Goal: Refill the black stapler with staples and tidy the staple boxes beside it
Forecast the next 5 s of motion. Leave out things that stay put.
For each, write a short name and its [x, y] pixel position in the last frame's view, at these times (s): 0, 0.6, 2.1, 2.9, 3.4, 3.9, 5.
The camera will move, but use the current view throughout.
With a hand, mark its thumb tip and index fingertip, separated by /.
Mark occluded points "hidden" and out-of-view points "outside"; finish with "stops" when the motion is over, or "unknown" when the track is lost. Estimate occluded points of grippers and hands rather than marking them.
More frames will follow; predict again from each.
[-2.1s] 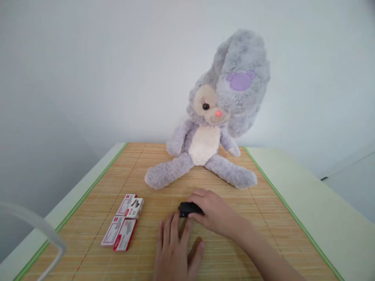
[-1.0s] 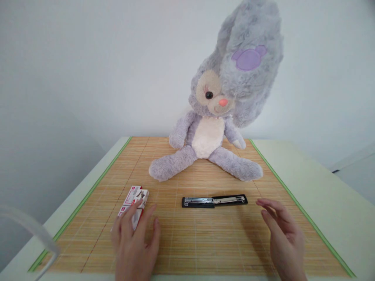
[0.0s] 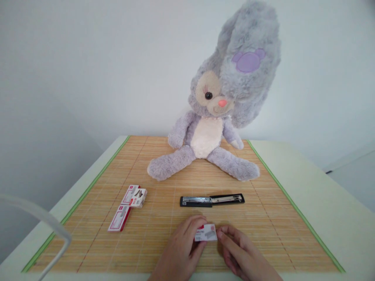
black stapler: [212, 201] [212, 201] [212, 201] [212, 201] [212, 201] [213, 202] [225, 206]
left hand: [202, 243]/[209, 224] [188, 244]/[190, 226] [190, 242]/[192, 227] [197, 243]/[201, 228] [196, 230]/[194, 220] [189, 213]/[191, 203] [194, 219]/[194, 207]
right hand: [218, 230]/[217, 240] [216, 245]/[210, 220] [218, 242]/[211, 226] [204, 235]/[197, 230] [207, 237]/[199, 233] [205, 229]/[201, 226] [197, 212]/[193, 211]

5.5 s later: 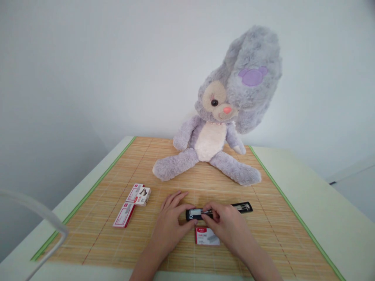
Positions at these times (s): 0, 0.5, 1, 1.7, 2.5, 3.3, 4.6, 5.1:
black stapler: [211, 212] [217, 211] [219, 211] [200, 210] [216, 206] [222, 206] [213, 217] [212, 216]
red and white staple box with staple photo: [207, 237] [207, 237] [207, 237] [207, 237] [207, 237] [190, 220] [202, 225] [201, 224]
left hand: [193, 220]/[196, 209] [193, 220]/[196, 208] [194, 220]/[196, 208] [193, 221]/[197, 209] [188, 210]/[184, 190] [200, 237]/[193, 203] [213, 261]/[207, 208] [132, 194]/[126, 190]
right hand: [205, 216]/[204, 216] [227, 217]/[222, 208] [242, 205]/[236, 198] [201, 211]/[205, 210] [220, 213]/[220, 213] [219, 213]/[221, 205] [215, 239]/[214, 212] [214, 240]/[216, 210]

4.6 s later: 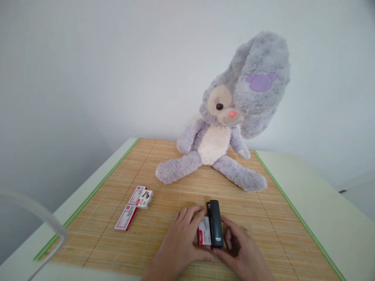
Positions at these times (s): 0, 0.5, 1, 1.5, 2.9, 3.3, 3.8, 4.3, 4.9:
white staple box with pink border: [137, 195] [137, 195] [145, 197] [201, 228] [204, 229] [204, 229] hidden hidden hidden
white staple box with pink border: [126, 217] [126, 217] [126, 217] [126, 217] [126, 217] [129, 217] [201, 229] [205, 229] [205, 230]
left hand: [215, 270]/[209, 213] [134, 196]/[128, 192] [152, 200]/[144, 189] [202, 228]/[195, 212] [158, 223]/[156, 212] [132, 222]/[125, 217] [202, 237]/[199, 227] [202, 228]/[201, 237] [186, 221]/[184, 223]
right hand: [217, 247]/[217, 218] [216, 248]/[219, 216] [217, 246]/[219, 217] [216, 245]/[217, 219] [214, 246]/[216, 224] [215, 247]/[217, 224] [215, 246]/[216, 223] [215, 248]/[216, 226] [213, 247]/[216, 229]

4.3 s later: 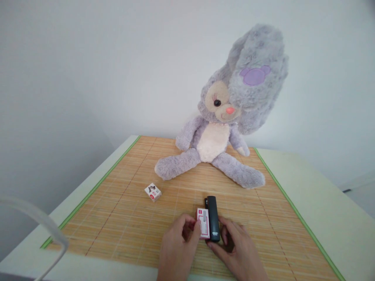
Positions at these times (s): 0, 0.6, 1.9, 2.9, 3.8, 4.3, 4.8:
black stapler: [213, 219] [212, 218] [211, 218] [212, 218] [265, 220] [274, 225] [273, 224]
white staple box with pink border: [203, 223] [203, 224] [203, 224] [203, 225] [258, 228] [267, 232] [265, 232]
small white box with black picture: [153, 192] [153, 192] [199, 202] [199, 202] [248, 206] [255, 207] [253, 207]
left hand: [199, 222]/[199, 230] [183, 215]/[182, 217] [194, 198]/[195, 197] [193, 208]/[190, 194] [268, 240]/[241, 205] [266, 233]/[246, 204] [249, 232]/[246, 206]
right hand: [212, 242]/[214, 221] [210, 241]/[214, 224] [207, 238]/[212, 223] [212, 243]/[213, 219] [270, 248]/[264, 234] [271, 248]/[270, 233] [271, 247]/[275, 221]

